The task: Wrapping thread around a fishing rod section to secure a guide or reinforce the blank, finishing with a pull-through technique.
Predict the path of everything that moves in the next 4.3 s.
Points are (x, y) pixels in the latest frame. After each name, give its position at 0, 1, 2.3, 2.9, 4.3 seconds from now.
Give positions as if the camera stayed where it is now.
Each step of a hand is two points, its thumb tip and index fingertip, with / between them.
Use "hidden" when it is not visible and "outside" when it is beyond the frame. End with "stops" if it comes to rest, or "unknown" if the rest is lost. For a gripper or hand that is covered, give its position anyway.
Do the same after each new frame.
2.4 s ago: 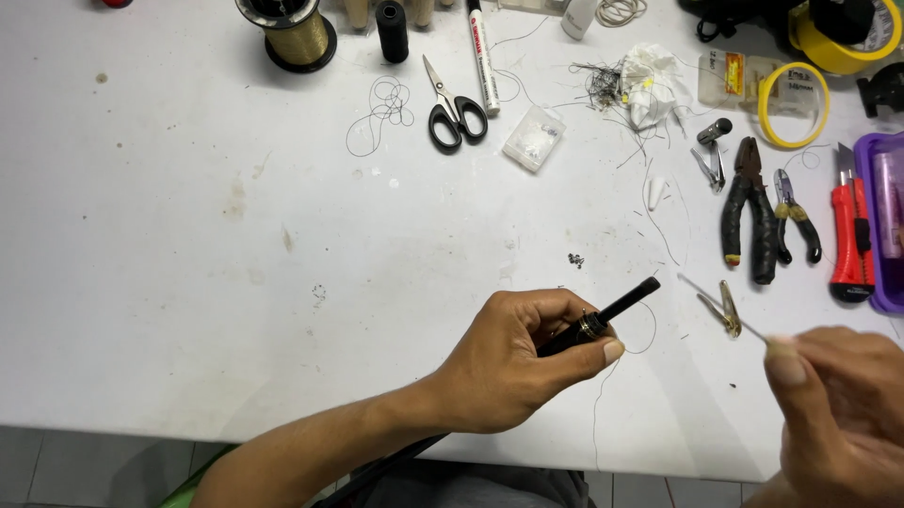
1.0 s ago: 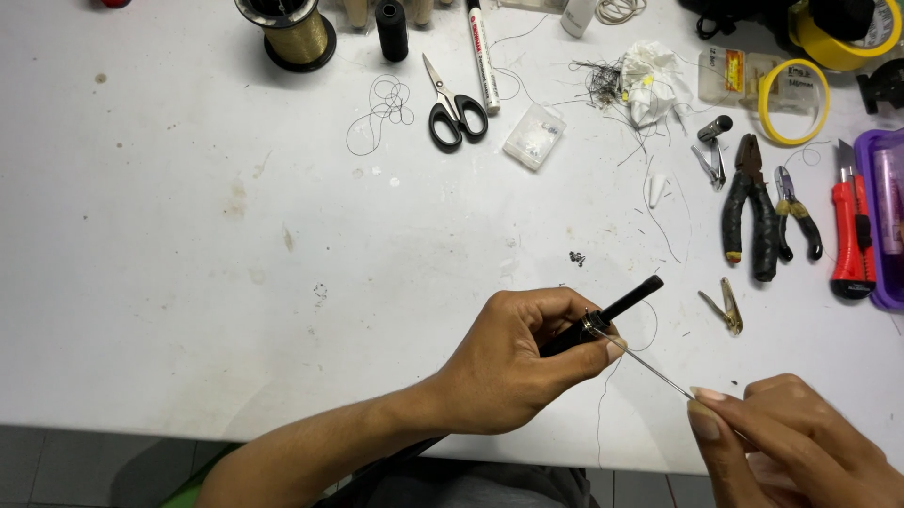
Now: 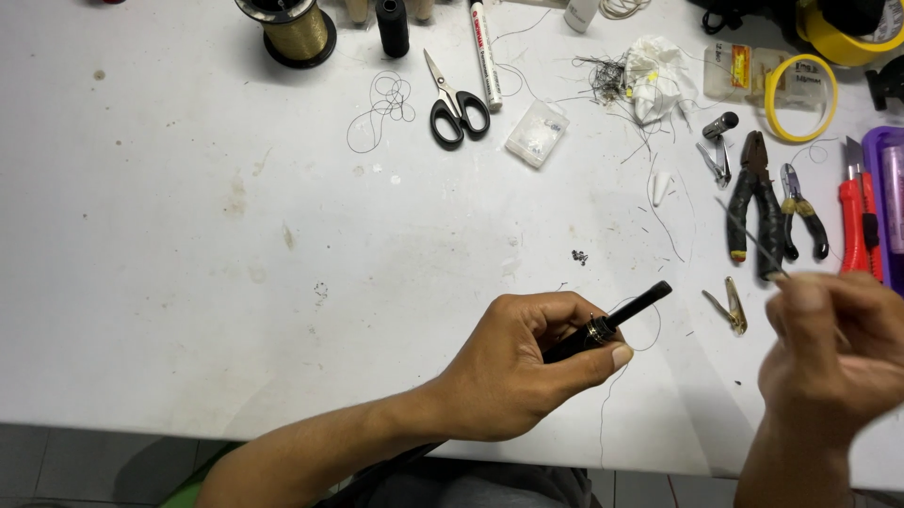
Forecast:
long metal needle: (753, 238) (581, 162) (662, 393) (661, 394) (797, 330)
thin black wrapping thread: (609, 391) (609, 395) (594, 403) (592, 405) (604, 403)
left hand: (625, 351)/(620, 359) (626, 353)/(614, 360) (610, 340)/(605, 349) (615, 340)/(605, 350) (620, 347)/(605, 361)
right hand: (796, 281)/(791, 291) (590, 163)/(598, 171) (706, 433)/(718, 426) (703, 433)/(714, 428) (824, 344)/(808, 379)

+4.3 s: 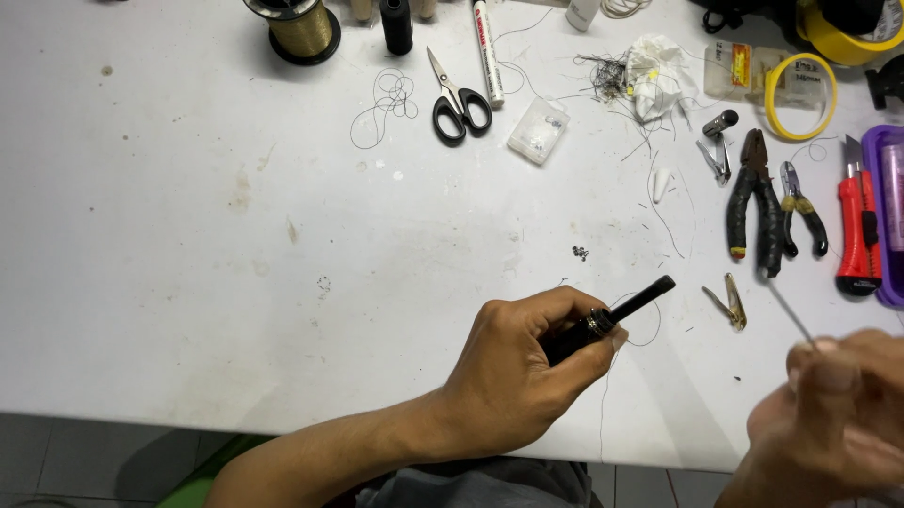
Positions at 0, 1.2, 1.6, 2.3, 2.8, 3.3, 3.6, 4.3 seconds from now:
black fishing rod section: (572, 340) (569, 337) (567, 333) (563, 327) (562, 324) (564, 329) (568, 331) (574, 335)
long metal needle: (797, 322) (571, 155) (580, 159) stops
thin black wrapping thread: (605, 392) (610, 382) (616, 378) (648, 366) stops
left hand: (621, 337)/(606, 351) (622, 339)/(614, 346) (621, 337)/(622, 335) (616, 356)/(587, 328) (598, 347)/(554, 328) (598, 352)/(561, 340) (597, 354)/(567, 345) (603, 361)/(584, 339)
right hand: (823, 337)/(807, 371) (580, 168)/(591, 163) (707, 294)/(582, 270) (686, 381)/(667, 376) (672, 384)/(667, 384) (673, 382)/(669, 378) (667, 384)/(664, 378) (668, 387)/(665, 385)

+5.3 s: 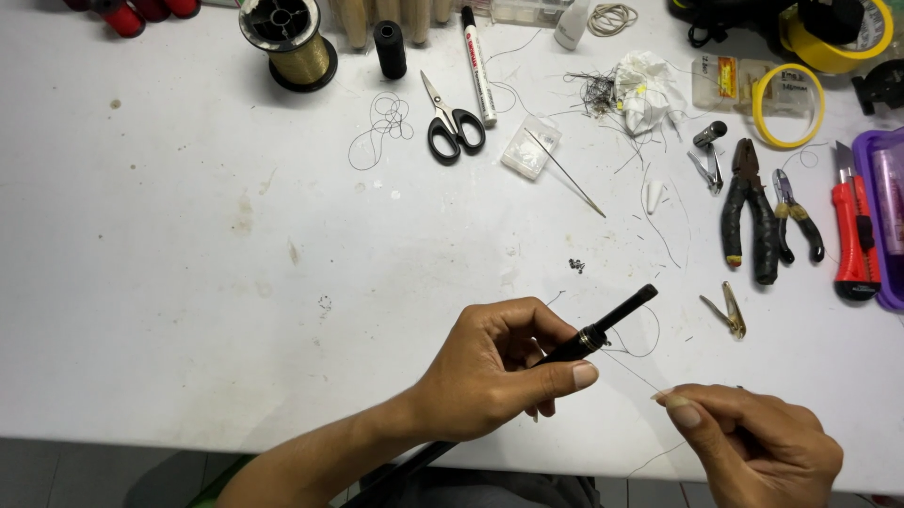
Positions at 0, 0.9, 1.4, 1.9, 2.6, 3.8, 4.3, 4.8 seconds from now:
thin black wrapping thread: (647, 384) (655, 395) (647, 388) (645, 388) (648, 395) (671, 382) (666, 364) (683, 358)
left hand: (591, 374)/(576, 362) (582, 329)/(575, 363) (588, 334)/(582, 366) (593, 341)/(587, 369) (597, 344)/(589, 368) (588, 339)/(574, 367) stops
right hand: (671, 398)/(669, 396) (678, 418)/(682, 406) (665, 408)/(672, 394) (660, 408)/(668, 395) (664, 416)/(671, 403) (706, 395)/(704, 391) (699, 371)/(700, 365) (725, 362)/(718, 360)

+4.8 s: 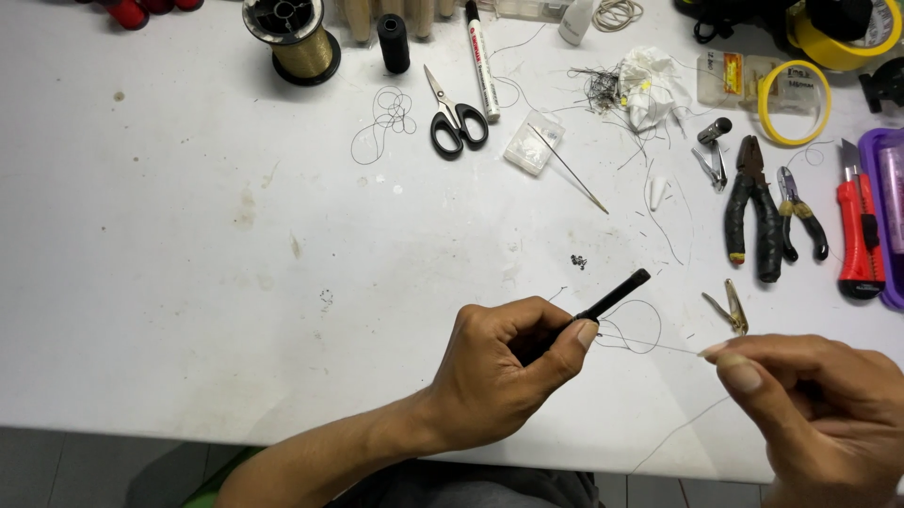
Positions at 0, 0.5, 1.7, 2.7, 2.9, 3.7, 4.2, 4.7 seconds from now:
thin black wrapping thread: (685, 351) (625, 376) (628, 376) (630, 374) (631, 376) (628, 378) (636, 382) (643, 393)
left hand: (589, 331)/(569, 361) (582, 327)/(572, 358) (596, 373)/(563, 347) (594, 364)/(583, 365) (597, 368)/(591, 353) (603, 369)/(598, 362) (602, 381)/(563, 361) (601, 377)/(562, 359)
right hand: (728, 355)/(720, 354) (643, 397)/(635, 392) (645, 399)/(639, 389) (650, 397)/(641, 389) (650, 398)/(641, 390) (647, 402)/(639, 396) (656, 405)/(649, 397) (666, 416)/(664, 405)

